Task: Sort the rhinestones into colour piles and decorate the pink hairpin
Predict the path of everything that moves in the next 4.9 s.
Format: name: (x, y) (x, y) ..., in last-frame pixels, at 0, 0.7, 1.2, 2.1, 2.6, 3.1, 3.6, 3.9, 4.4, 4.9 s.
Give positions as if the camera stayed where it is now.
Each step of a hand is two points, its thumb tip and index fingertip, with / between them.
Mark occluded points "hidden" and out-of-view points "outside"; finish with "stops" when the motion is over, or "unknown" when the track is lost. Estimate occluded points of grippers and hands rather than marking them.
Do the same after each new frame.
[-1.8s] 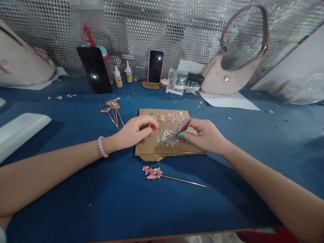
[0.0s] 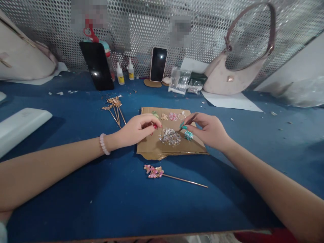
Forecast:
metal tweezers: (188, 123) (176, 106) (186, 123) (188, 125) (187, 124) (188, 125) (186, 128) (186, 128) (186, 124) (188, 122)
right hand: (185, 126)/(184, 127) (174, 109)/(173, 108) (183, 129)/(182, 129) (186, 130)/(186, 131) (184, 129)/(183, 130) (185, 129)/(184, 131) (184, 132)/(182, 133) (184, 132)/(182, 134) (185, 128)/(183, 128) (187, 126)/(184, 127)

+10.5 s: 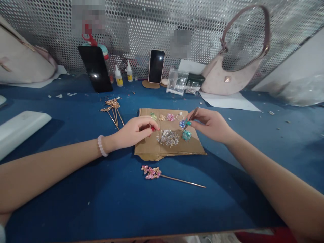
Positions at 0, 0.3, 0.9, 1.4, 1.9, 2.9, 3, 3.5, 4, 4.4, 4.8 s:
metal tweezers: (190, 119) (191, 120) (183, 128) (172, 127) (171, 129) (175, 128) (177, 127) stops
right hand: (188, 123)/(188, 123) (189, 123)/(191, 124) (180, 131)/(178, 130) (169, 130)/(167, 131) (168, 132)/(166, 133) (173, 131)/(172, 132) (175, 131)/(173, 132) (179, 131)/(178, 132) (175, 131)/(175, 132) stops

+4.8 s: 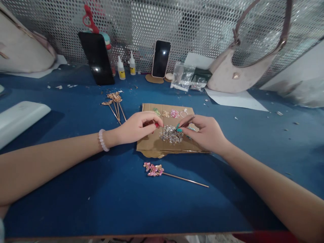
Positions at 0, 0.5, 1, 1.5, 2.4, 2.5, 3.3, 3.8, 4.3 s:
metal tweezers: (184, 125) (184, 125) (184, 125) (185, 125) (189, 124) (191, 122) (207, 124) (186, 131) (185, 130)
right hand: (181, 128)/(179, 129) (180, 128)/(179, 129) (181, 127)/(179, 129) (181, 128)/(180, 129) (183, 127)/(183, 128) (187, 126)/(187, 127) (205, 125)/(202, 125) (184, 132)/(182, 133) (183, 131)/(181, 132)

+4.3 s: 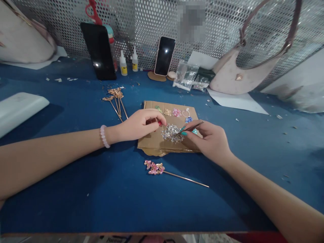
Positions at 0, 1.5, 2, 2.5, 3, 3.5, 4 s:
metal tweezers: (188, 129) (188, 131) (188, 130) (194, 121) (192, 105) (197, 125) (196, 128)
left hand: (158, 124)/(164, 128) (158, 124)/(164, 128) (158, 124)/(164, 128) (158, 124)/(164, 127) (158, 123)/(164, 127) (159, 148)/(165, 151) (158, 150)/(167, 152)
right hand: (185, 130)/(183, 131) (185, 131)/(183, 133) (185, 131)/(184, 132) (191, 122)/(190, 123) (188, 108)/(189, 107) (192, 127)/(192, 126) (190, 131)/(190, 130)

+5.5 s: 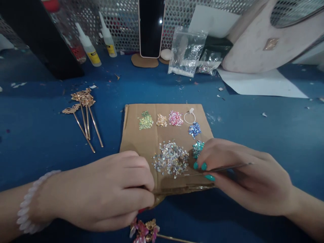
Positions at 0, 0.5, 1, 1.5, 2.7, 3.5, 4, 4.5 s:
metal tweezers: (220, 169) (223, 178) (228, 180) (229, 168) (230, 159) (229, 159) (230, 162) (230, 165)
right hand: (208, 166)/(203, 178) (207, 173)/(204, 184) (214, 174)/(212, 184) (218, 165)/(220, 175) (217, 154)/(213, 162) (216, 155)/(213, 164) (216, 159)/(213, 169) (217, 159)/(213, 169)

